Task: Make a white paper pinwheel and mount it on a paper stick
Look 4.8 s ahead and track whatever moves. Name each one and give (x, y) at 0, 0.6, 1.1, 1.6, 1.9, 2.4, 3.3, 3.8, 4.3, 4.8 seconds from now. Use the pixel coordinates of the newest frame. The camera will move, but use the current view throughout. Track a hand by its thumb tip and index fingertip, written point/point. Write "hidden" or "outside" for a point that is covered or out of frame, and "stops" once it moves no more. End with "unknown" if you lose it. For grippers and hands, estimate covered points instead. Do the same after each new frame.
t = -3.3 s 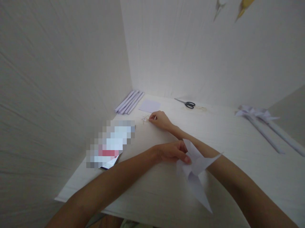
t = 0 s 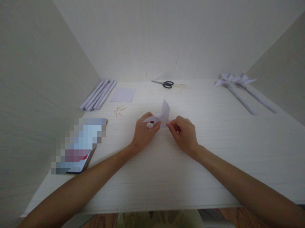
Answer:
right hand: (168, 123)/(170, 129) (168, 123)/(170, 128) (168, 124)/(169, 129) (167, 124)/(168, 129) (167, 124)/(168, 129) (165, 124)/(169, 131) (164, 125)/(169, 131) (164, 124)/(169, 131) (162, 124)/(169, 131) (162, 124)/(168, 131)

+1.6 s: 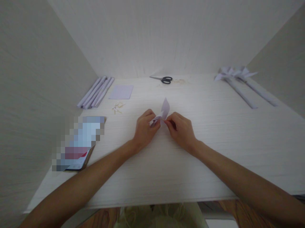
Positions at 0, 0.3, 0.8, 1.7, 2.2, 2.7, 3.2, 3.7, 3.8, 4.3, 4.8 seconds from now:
left hand: (159, 120)/(159, 125) (159, 121)/(158, 127) (158, 120)/(158, 125) (159, 119)/(159, 123) (159, 118)/(160, 122) (159, 118)/(159, 121) (158, 118)/(160, 120) (159, 118)/(160, 122) (159, 118)/(160, 122) (160, 118)/(160, 123) (159, 118)/(161, 118)

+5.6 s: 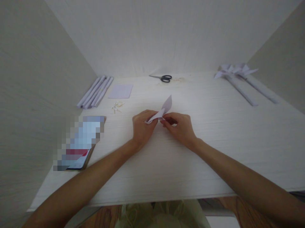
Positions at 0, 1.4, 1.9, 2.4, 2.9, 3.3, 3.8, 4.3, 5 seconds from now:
right hand: (161, 121)/(161, 120) (164, 117)/(167, 124) (163, 118)/(167, 125) (160, 119)/(167, 126) (161, 122)/(166, 125) stops

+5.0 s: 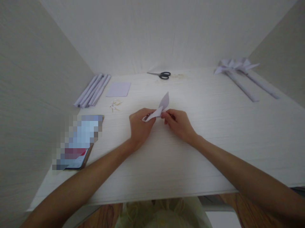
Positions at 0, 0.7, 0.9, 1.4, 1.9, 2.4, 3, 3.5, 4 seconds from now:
white paper pinwheel head: (160, 110) (161, 113) (159, 111) (161, 113) (160, 112) (160, 111) (162, 111) (166, 111) (165, 114)
left hand: (154, 116)/(159, 111) (158, 115)/(161, 113) (155, 115)/(159, 112) (159, 116)/(162, 113) (158, 115)/(161, 113) (155, 115)/(161, 112) (151, 114)/(159, 105) (143, 106)/(148, 101) (161, 116)/(162, 114)
right hand: (162, 113)/(163, 122) (158, 118)/(165, 123) (159, 115)/(160, 124) (158, 118)/(163, 124) (160, 115)/(159, 123) (159, 115)/(163, 122) (163, 114)/(165, 119) (174, 115)/(169, 116) (172, 115)/(167, 118)

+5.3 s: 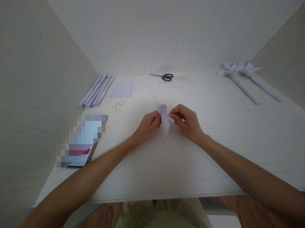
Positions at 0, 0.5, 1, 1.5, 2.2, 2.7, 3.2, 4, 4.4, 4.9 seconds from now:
left hand: (162, 115)/(161, 123) (162, 116)/(161, 125) (161, 115)/(163, 123) (163, 118)/(162, 127) (163, 118)/(163, 127) (162, 119)/(161, 127) (162, 120)/(162, 128) (168, 121)/(168, 121) (168, 117)/(170, 119) (167, 117)/(168, 119)
right hand: (170, 115)/(171, 117) (170, 116)/(170, 119) (169, 115)/(168, 117) (171, 115)/(169, 118) (170, 115)/(169, 117) (169, 115)/(170, 118) (168, 117)/(168, 119) (171, 115)/(166, 112) (169, 119)/(168, 114) (170, 119)/(170, 116)

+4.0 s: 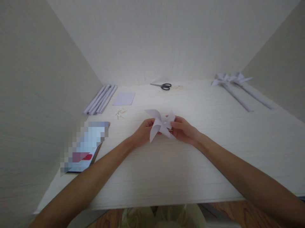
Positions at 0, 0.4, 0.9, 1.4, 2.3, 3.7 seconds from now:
right hand: (169, 123)/(165, 119) (168, 126)/(166, 121) (168, 126)/(168, 123) (168, 127)/(167, 123) (168, 129)/(166, 126) (167, 125)/(165, 123)

